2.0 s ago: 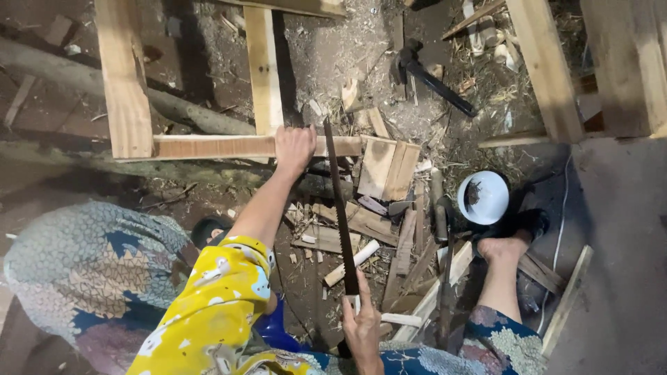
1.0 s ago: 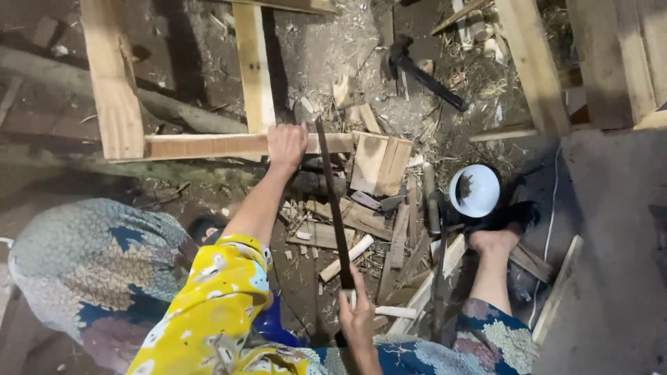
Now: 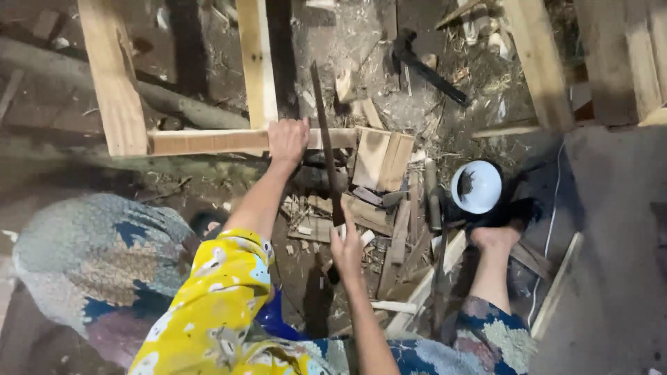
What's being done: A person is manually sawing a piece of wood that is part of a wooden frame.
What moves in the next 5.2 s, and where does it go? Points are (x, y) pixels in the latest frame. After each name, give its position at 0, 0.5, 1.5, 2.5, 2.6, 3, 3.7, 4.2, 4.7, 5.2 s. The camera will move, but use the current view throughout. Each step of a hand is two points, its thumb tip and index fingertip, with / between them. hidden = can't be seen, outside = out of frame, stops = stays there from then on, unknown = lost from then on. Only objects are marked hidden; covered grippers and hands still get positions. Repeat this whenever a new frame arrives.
hand saw: (330, 169) (330, 191) (348, 237) (344, 242) (344, 243) (340, 238) (332, 210) (331, 182) (334, 183) (339, 184)
wooden frame: (257, 60) (254, 73) (266, 76) (264, 77) (264, 78) (260, 72) (257, 71) (255, 66) (258, 66) (266, 66)
left hand: (303, 129)/(296, 141) (302, 127)/(296, 148) (291, 154)/(278, 124) (283, 154)/(287, 121) (294, 155)/(299, 120) (298, 151)/(297, 130) (308, 129)/(298, 140) (306, 126)/(298, 136) (305, 124)/(295, 135) (313, 152)/(301, 117)
right hand: (333, 248)/(341, 221) (333, 254)/(345, 224) (345, 297)/(363, 270) (343, 301)/(358, 275) (343, 303)/(358, 275) (337, 300)/(354, 275) (332, 266)/(346, 241) (332, 240)/(346, 212) (333, 241)/(344, 211) (335, 242)/(351, 210)

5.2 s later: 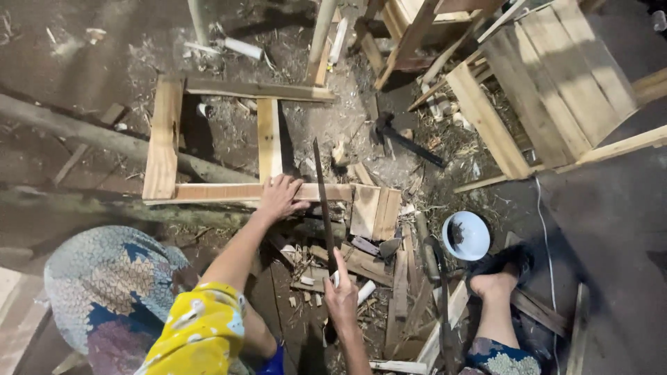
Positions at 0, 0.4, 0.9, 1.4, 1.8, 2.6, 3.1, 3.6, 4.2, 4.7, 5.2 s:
hand saw: (327, 226) (332, 225) (331, 229) (322, 229) (324, 239) (333, 279) (330, 257) (335, 279) (336, 281) (329, 272) (321, 272)
left hand: (308, 205)/(298, 178) (281, 191)/(289, 181) (296, 200)/(291, 183) (299, 190)/(293, 195) (299, 189)/(291, 204) (298, 187)/(291, 201) (300, 190)/(292, 206) (312, 195)/(294, 202) (298, 205)/(296, 207) (306, 193)/(293, 202) (301, 192)/(295, 204)
right hand: (327, 281)/(339, 248) (330, 278)/(343, 244) (330, 282)/(341, 250) (323, 283)/(331, 250) (327, 301)/(337, 266) (337, 334)/(346, 303) (329, 306)/(339, 275) (334, 348)/(348, 311) (337, 347)/(350, 314) (326, 336)/(339, 303) (316, 325)/(327, 296)

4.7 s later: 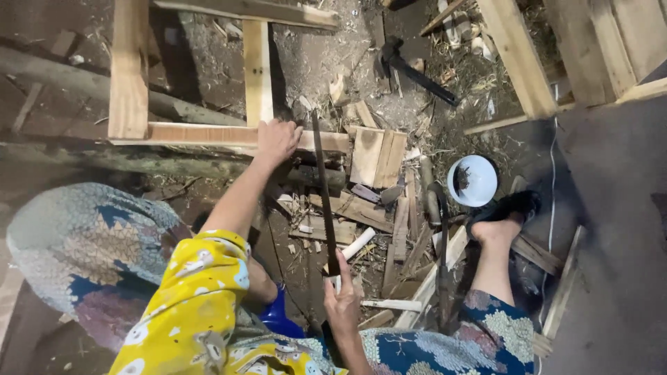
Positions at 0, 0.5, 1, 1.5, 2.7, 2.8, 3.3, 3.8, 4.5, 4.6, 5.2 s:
hand saw: (328, 219) (320, 219) (316, 174) (315, 146) (324, 196) (328, 236) (325, 207) (321, 191) (322, 209) (318, 201) (324, 229)
right hand: (326, 281)/(339, 250) (315, 271)/(326, 243) (313, 228)/(320, 202) (314, 213)/(326, 189) (325, 269)/(335, 237) (330, 288)/(340, 257) (326, 262)/(335, 230) (325, 255)/(335, 220) (325, 271)/(333, 237) (319, 268)/(329, 232) (325, 296)/(338, 259)

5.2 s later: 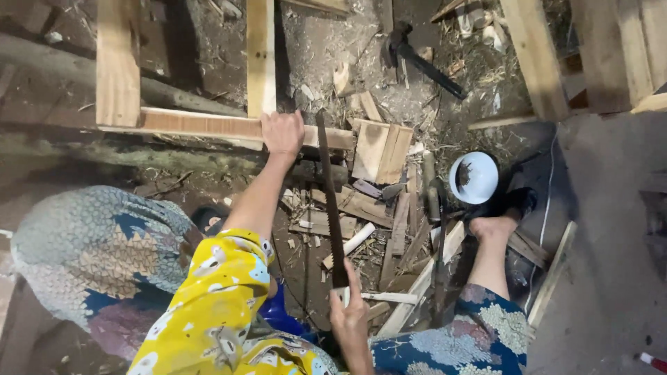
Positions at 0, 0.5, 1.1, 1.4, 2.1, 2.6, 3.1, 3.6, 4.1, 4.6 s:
hand saw: (333, 225) (337, 201) (336, 205) (330, 168) (339, 208) (330, 168) (327, 158) (326, 176) (329, 201) (331, 191)
right hand: (333, 292)/(348, 256) (333, 259)/(342, 226) (341, 273)/(350, 239) (333, 242)/(344, 212) (338, 265)/(349, 234) (332, 234)/(343, 204) (328, 223)/(338, 196) (328, 242)/(338, 214) (325, 261)/(338, 234) (324, 248)/(335, 224)

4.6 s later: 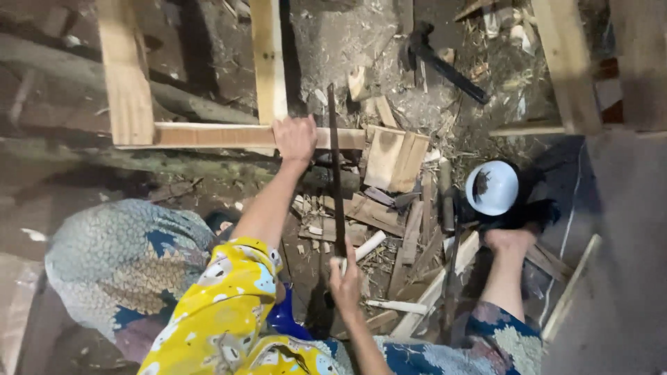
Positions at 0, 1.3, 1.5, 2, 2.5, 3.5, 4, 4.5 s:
hand saw: (338, 198) (343, 220) (352, 219) (417, 213) (427, 196) (459, 140) (443, 165) (436, 221)
wooden frame: (268, 58) (267, 67) (273, 63) (268, 70) (271, 64) (272, 58) (257, 80) (277, 95)
left hand: (307, 119)/(301, 131) (297, 140)/(301, 129) (305, 130)/(308, 127) (350, 86)/(347, 94) (360, 74)/(356, 83) (376, 79)/(376, 74) (371, 111)/(378, 89) (322, 169)/(329, 147)
right hand: (330, 255)/(342, 231) (339, 278)/(358, 249) (345, 281)/(368, 250) (400, 300)/(422, 263) (400, 280)/(426, 247) (411, 228)/(445, 202) (398, 253)/(428, 232) (395, 280)/(422, 266)

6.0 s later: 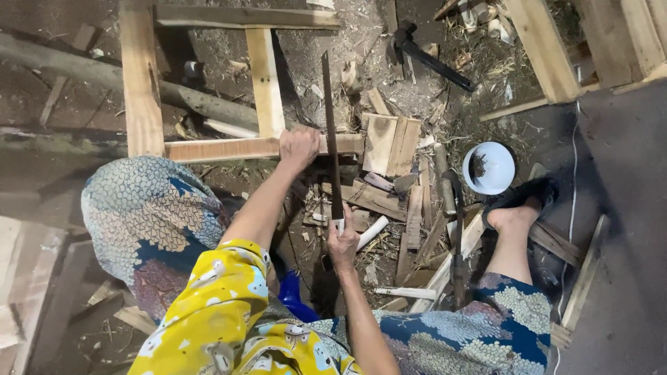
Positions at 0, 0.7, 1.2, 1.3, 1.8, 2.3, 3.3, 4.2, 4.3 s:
hand saw: (333, 162) (332, 165) (329, 160) (328, 159) (327, 154) (330, 165) (328, 148) (342, 215) (340, 191)
wooden frame: (265, 82) (263, 83) (262, 81) (261, 80) (260, 74) (257, 80) (259, 68) (252, 80) (258, 78)
left hand: (316, 134)/(311, 137) (316, 131)/(307, 139) (313, 129)/(305, 138) (312, 128)/(305, 139) stops
right hand: (327, 222)/(339, 203) (328, 220)/(337, 201) (322, 215)/(331, 192) (322, 212)/(331, 191) (325, 207)/(332, 186) (330, 213)/(335, 206) (332, 213)/(341, 208) (350, 263)/(356, 258) (346, 244)/(352, 236)

